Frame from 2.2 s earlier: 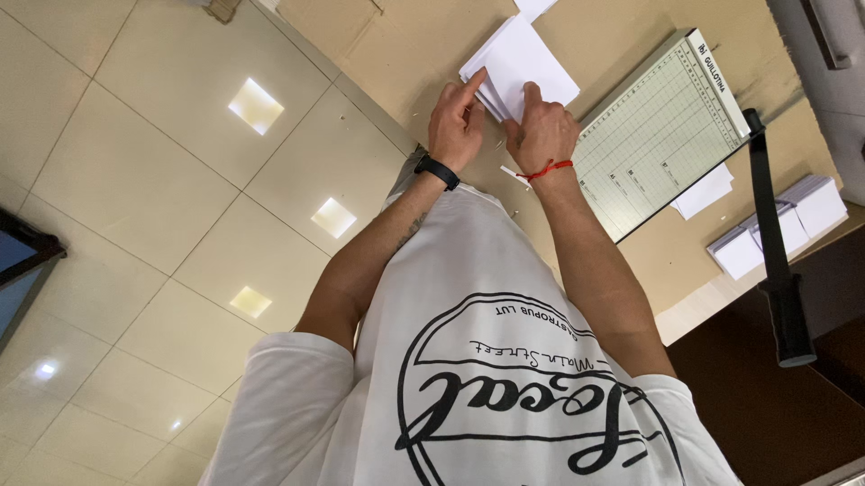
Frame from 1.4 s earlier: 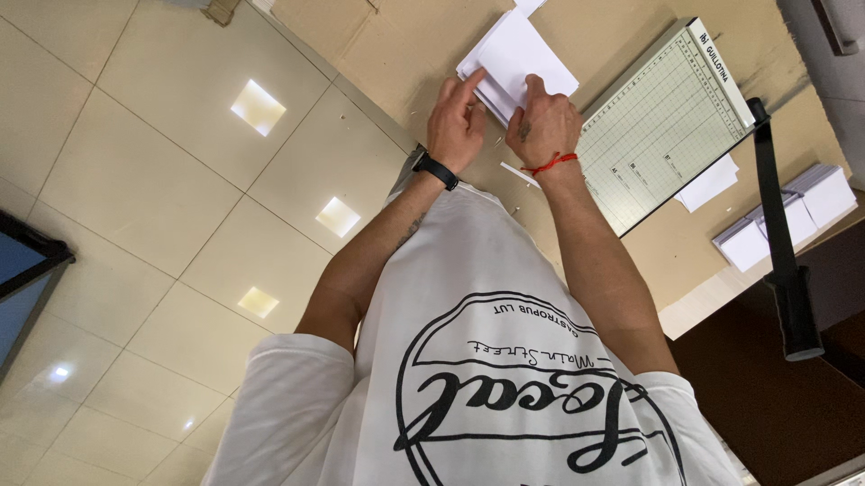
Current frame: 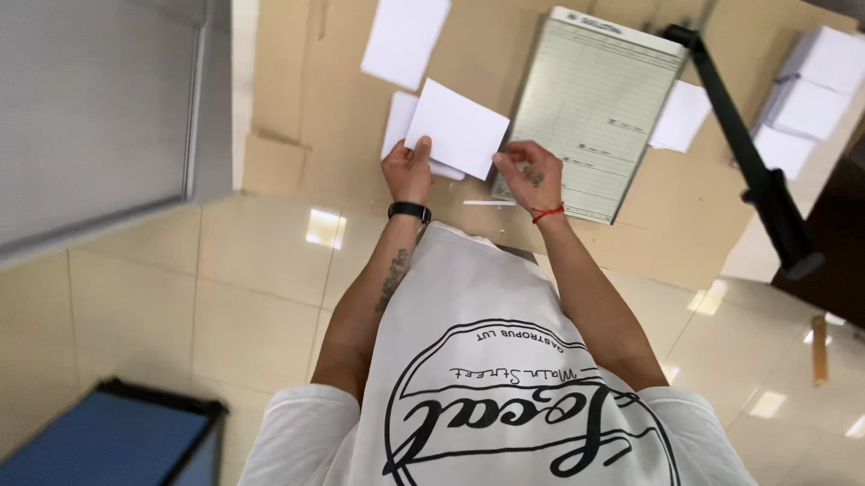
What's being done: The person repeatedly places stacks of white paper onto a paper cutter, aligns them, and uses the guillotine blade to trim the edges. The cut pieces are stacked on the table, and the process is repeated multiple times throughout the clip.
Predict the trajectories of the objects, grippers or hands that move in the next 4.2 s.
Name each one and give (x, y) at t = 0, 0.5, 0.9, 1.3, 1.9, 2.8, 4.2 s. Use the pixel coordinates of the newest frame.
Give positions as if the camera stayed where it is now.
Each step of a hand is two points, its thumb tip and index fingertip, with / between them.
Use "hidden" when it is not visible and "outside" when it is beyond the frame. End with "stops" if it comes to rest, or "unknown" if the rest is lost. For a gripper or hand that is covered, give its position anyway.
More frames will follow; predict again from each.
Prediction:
thin bunch of white sheets: (457, 128) (589, 160) (612, 155) (601, 165) (620, 165) (607, 170) (676, 121)
left hand: (424, 140)/(426, 145) (549, 149)/(552, 140) (583, 145)/(599, 139) (574, 143)/(569, 145) (605, 143)/(626, 91) (592, 146)/(608, 137) (638, 130)/(665, 100)
right hand: (494, 156)/(503, 147) (617, 177)/(618, 176) (639, 168)/(638, 157) (629, 172)/(628, 170) (637, 172)/(641, 165) (625, 177)/(628, 179) (693, 123)/(688, 123)

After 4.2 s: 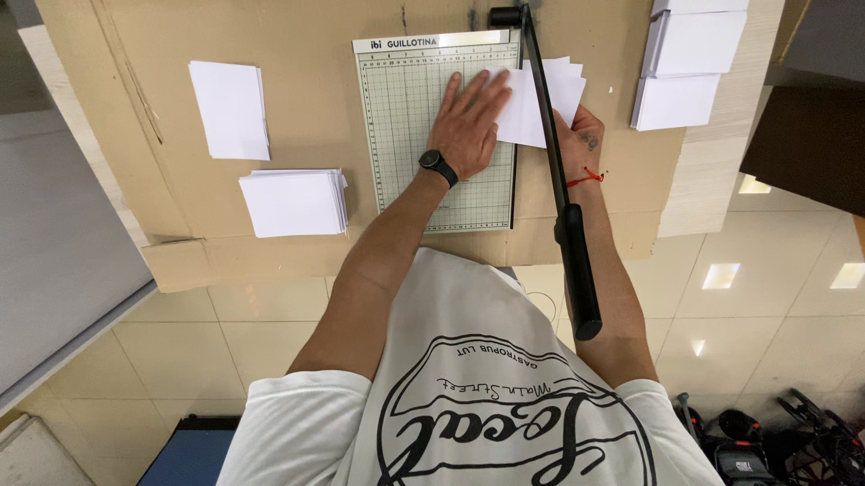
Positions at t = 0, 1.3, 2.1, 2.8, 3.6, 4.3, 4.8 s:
black guillotine blade arm: (557, 175) (557, 175) (557, 175) (557, 175) (557, 175) (537, 200) (519, 173)
thin bunch of white sheets: (530, 108) (489, 158) (456, 162) (523, 103) (524, 95) (518, 97) (534, 98)
left hand: (496, 127)/(512, 87) (442, 141)/(458, 146) (382, 168)/(392, 162) (486, 124)/(491, 100) (503, 118)/(509, 84) (498, 120)/(507, 91) (517, 120)/(525, 88)
right hand: (546, 106)/(544, 106) (501, 158)/(508, 153) (471, 155)/(477, 158) (537, 98)/(542, 86) (536, 85)/(536, 91) (528, 311)/(558, 258) (511, 253)/(511, 271)

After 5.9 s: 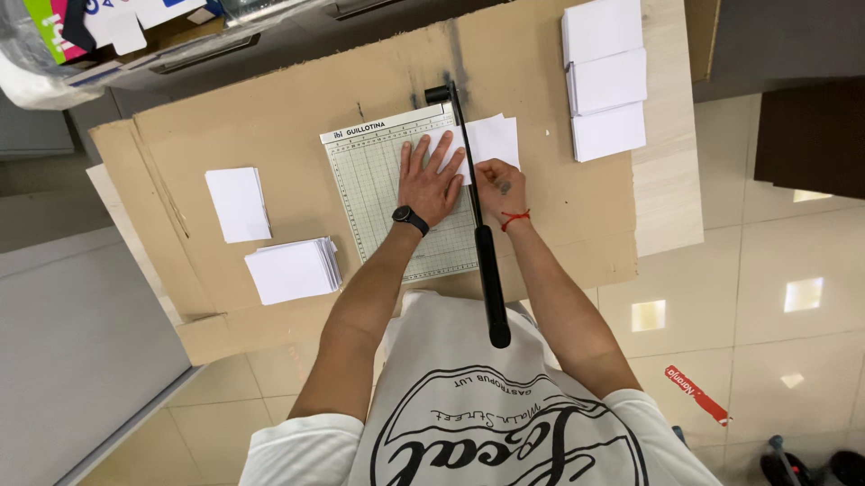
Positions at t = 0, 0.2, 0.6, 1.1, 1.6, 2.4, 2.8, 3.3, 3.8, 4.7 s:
thin bunch of white sheets: (474, 149) (490, 147) (511, 184) (557, 309) (421, 237) (397, 224) (405, 227) (419, 218) (561, 185) (601, 128)
small pile of white paper cards: (497, 146) (497, 146) (518, 184) (558, 310) (420, 239) (396, 225) (404, 228) (417, 219) (561, 185) (602, 128)
left hand: (463, 172)/(466, 148) (490, 165)/(492, 130) (508, 196)/(516, 162) (528, 307)/(550, 273) (397, 235)/(404, 227) (384, 222)/(391, 206) (394, 230)/(403, 217) (404, 226)/(414, 216) (539, 189)/(530, 197) (583, 139)/(568, 127)
right hand: (472, 169)/(472, 168) (510, 163)/(510, 162) (548, 260)/(544, 271) (559, 321)/(559, 322) (442, 240)/(436, 233) (420, 217)/(409, 212) (412, 227)/(406, 216) (435, 224)/(430, 219) (583, 189)/(591, 182) (628, 125)/(634, 120)

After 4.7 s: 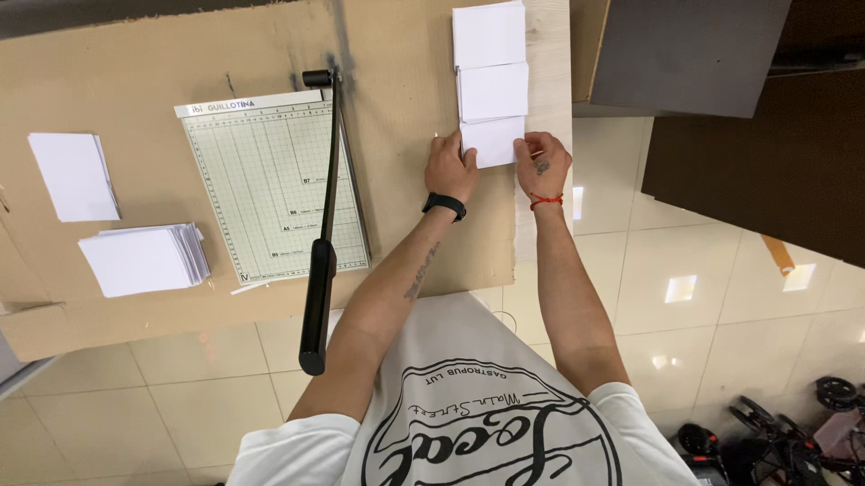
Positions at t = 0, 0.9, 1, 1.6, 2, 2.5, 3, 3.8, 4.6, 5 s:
left hand: (472, 150)/(460, 135) (354, 275)/(358, 265) (331, 281)/(334, 271) (187, 311)/(193, 304) (116, 318)/(110, 308) (110, 312)/(97, 301) (115, 297)/(92, 291) (108, 308)/(90, 298) (120, 301)/(104, 298) (116, 302)/(94, 302)
right hand: (516, 140)/(522, 137) (436, 221)/(445, 220) (412, 240)/(419, 245) (159, 297)/(144, 282) (148, 289)/(143, 273) (150, 289)/(142, 262) (142, 279)/(138, 264) (119, 299)/(131, 269) (123, 289)/(135, 266) (127, 293)/(135, 266)

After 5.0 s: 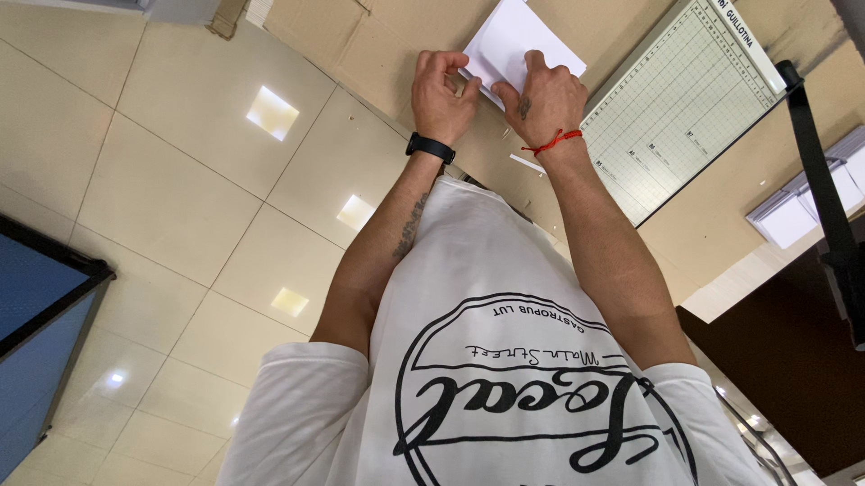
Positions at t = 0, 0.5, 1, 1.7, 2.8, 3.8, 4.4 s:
thin bunch of white sheets: (527, 50) (529, 49) (534, 45) (528, 55) (644, 179) (674, 171) (749, 148)
left hand: (474, 80)/(465, 63) (476, 70)/(467, 54) (480, 68)/(472, 52) (468, 22)/(480, 54) (625, 153)/(633, 153) (647, 156)/(655, 144) (715, 149)/(742, 135)
right hand: (493, 83)/(532, 70) (487, 84)/(534, 70) (487, 80)/(531, 71) (493, 84)/(531, 81) (661, 203)/(671, 191) (689, 195)/(683, 197) (753, 165)/(749, 171)

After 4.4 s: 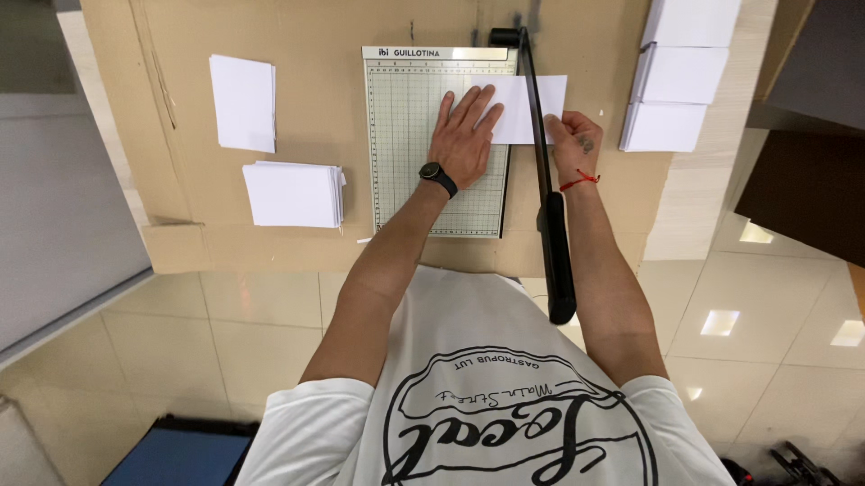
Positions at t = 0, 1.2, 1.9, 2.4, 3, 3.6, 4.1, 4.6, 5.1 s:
black guillotine blade arm: (545, 173) (545, 173) (513, 193) (527, 198) (530, 173) stops
thin bunch of white sheets: (291, 194) (291, 194) (291, 194) (291, 194) (291, 194) (291, 194) (291, 194) (291, 194) (268, 193)
left hand: (489, 133)/(501, 106) (496, 137)/(504, 108) (505, 138)/(511, 107) (506, 142)/(512, 111) (497, 139)/(505, 109) (501, 144)/(506, 108) (460, 206)/(469, 174) (312, 252)/(311, 249) (255, 245)/(232, 232)
right hand: (547, 114)/(548, 121) (617, 139)/(595, 124) (501, 268)/(502, 286) (524, 283)/(506, 287) (499, 132)/(504, 135) (560, 145)/(565, 155) (455, 219)/(460, 219) (295, 232)/(286, 211) (286, 222)/(279, 216)

